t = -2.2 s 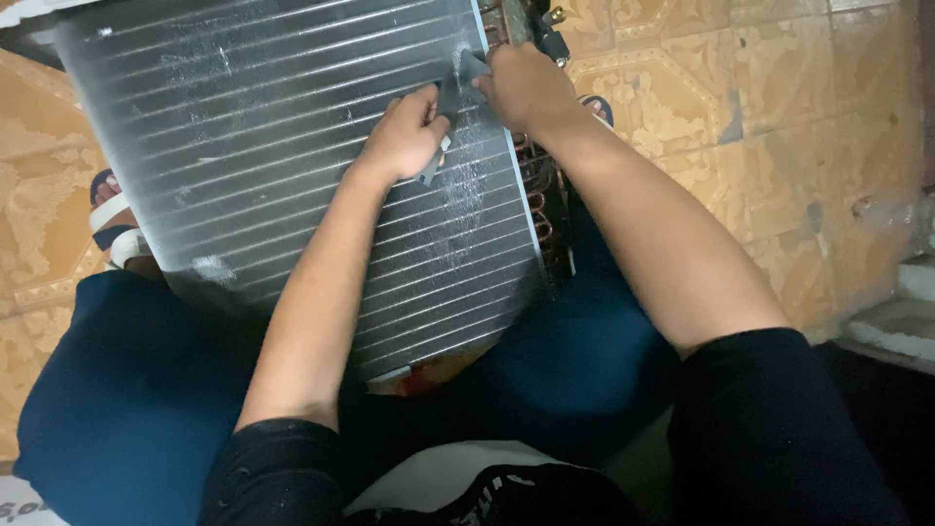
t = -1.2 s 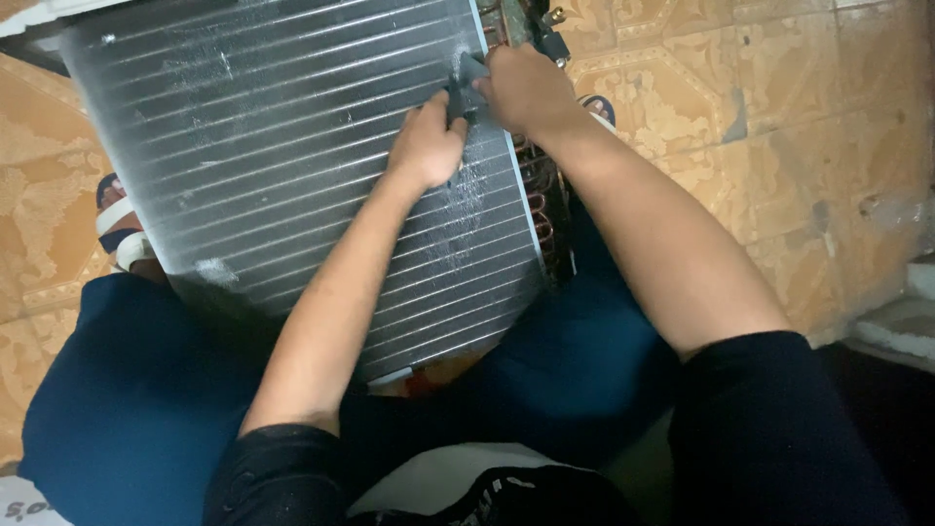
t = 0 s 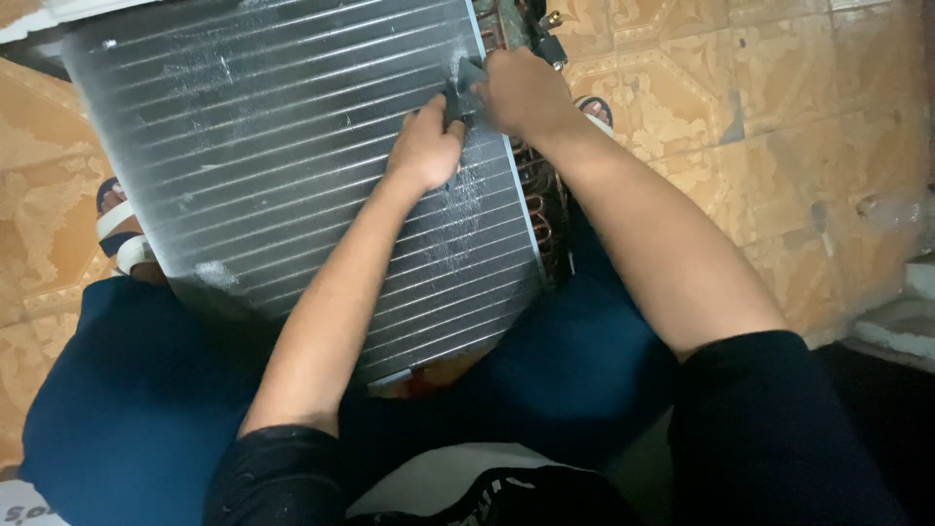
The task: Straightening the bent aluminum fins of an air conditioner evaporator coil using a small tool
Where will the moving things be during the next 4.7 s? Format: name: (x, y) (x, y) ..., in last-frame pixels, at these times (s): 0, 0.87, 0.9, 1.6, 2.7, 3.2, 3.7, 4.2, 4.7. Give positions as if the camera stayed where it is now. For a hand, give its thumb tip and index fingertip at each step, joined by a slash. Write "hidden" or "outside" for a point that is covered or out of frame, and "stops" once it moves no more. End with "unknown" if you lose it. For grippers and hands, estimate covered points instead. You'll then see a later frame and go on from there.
gray fin tool with white band: (453, 120) (432, 114) (425, 111) (462, 122) (471, 124) stops
flat gray scraper blade: (472, 73) (500, 62) (503, 61) (491, 83) stops
left hand: (451, 128)/(446, 109) (425, 105)/(436, 88) (420, 99)/(432, 74) (458, 131)/(463, 125) (469, 137)/(460, 115) (472, 140)/(468, 119) (472, 141)/(461, 113) (473, 140)/(461, 113) (474, 141)/(469, 126)
right hand: (481, 89)/(495, 78) (510, 67)/(536, 67) (513, 67)/(542, 69) (504, 99)/(526, 97) (501, 98)/(522, 93) (501, 96)/(523, 94) (503, 100)/(523, 97) (503, 97)/(526, 89) (499, 102)/(517, 94)

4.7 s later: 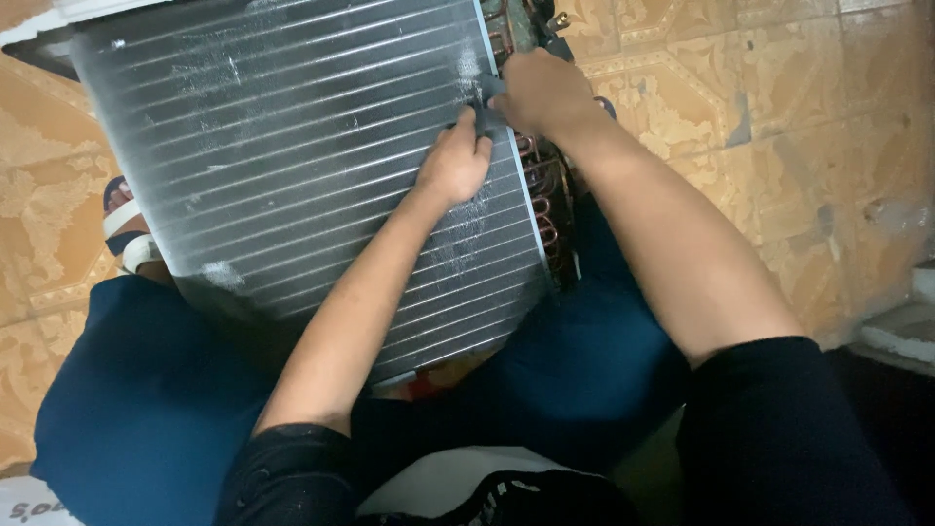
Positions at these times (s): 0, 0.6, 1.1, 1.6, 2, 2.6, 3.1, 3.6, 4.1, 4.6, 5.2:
flat gray scraper blade: (492, 88) (497, 79) (497, 77) (497, 80) (497, 78) (499, 64) (495, 75) (493, 73) (503, 62) (497, 72) (488, 76)
right hand: (504, 104)/(523, 95) (508, 94)/(531, 80) (508, 93)/(530, 85) (506, 96)/(529, 86) (506, 93)/(531, 82) (510, 81)/(532, 76) (506, 91)/(527, 82) (503, 89)/(525, 81) (514, 81)/(538, 75) (505, 88)/(525, 82) (500, 92)/(517, 78)

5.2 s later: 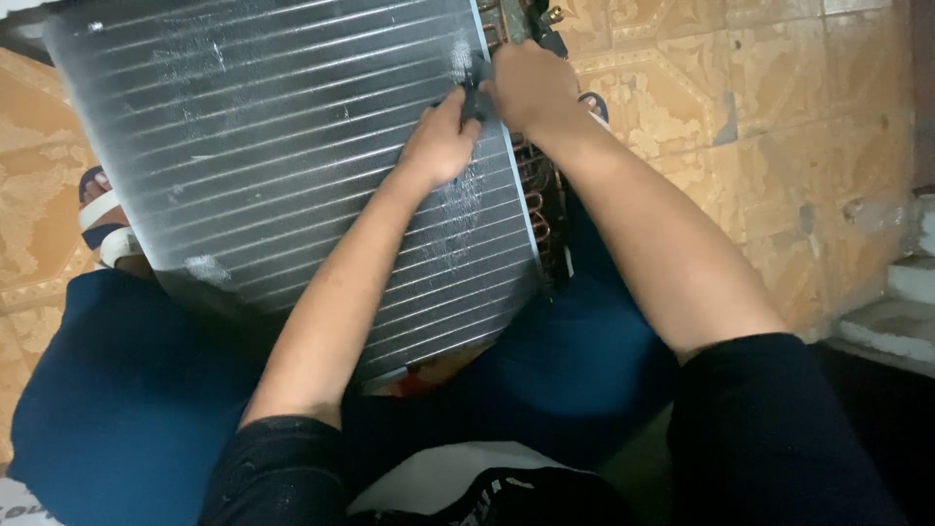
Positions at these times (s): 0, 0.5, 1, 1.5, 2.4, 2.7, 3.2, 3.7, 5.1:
flat gray scraper blade: (482, 70) (484, 53) (501, 57) (490, 61) (484, 67) (481, 68) (493, 54) (487, 57) (485, 63)
right hand: (493, 87)/(511, 73) (487, 66)/(504, 70) (512, 73)/(532, 66) (502, 79)/(516, 70) (492, 83)/(512, 71) (487, 83)/(502, 73) (503, 72)/(510, 57) (498, 72)/(514, 64) (496, 75)/(514, 68)

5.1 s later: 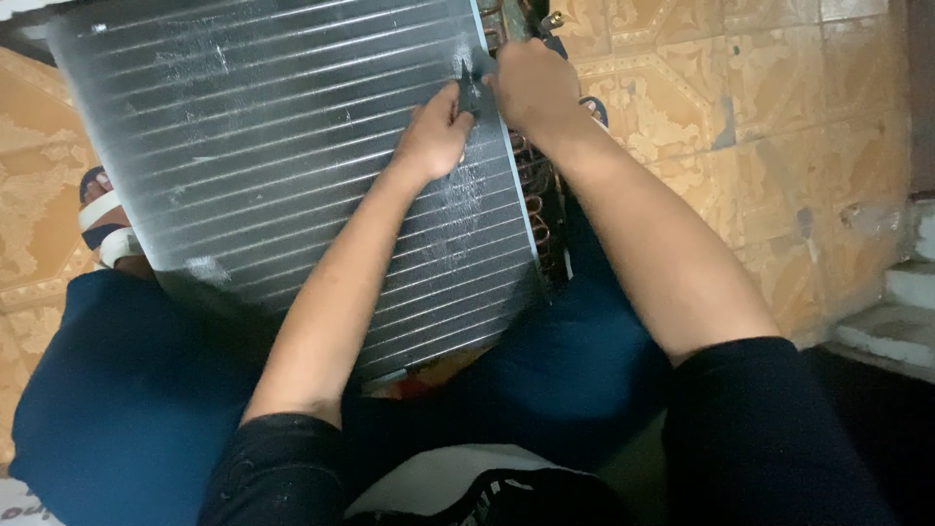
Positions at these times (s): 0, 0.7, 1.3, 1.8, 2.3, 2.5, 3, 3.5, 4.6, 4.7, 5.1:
flat gray scraper blade: (485, 67) (484, 66) (484, 66) (484, 65) (488, 45) (493, 56) (489, 66) (484, 67) (489, 62) (489, 63) (485, 52)
right hand: (495, 80)/(514, 72) (490, 79)/(509, 71) (492, 80)/(512, 70) (492, 78)/(509, 66) (499, 59)/(524, 56) (505, 73)/(529, 70) (498, 80)/(514, 65) (491, 80)/(509, 70) (498, 79)/(517, 70) (498, 78)/(516, 67) (492, 67)/(502, 57)

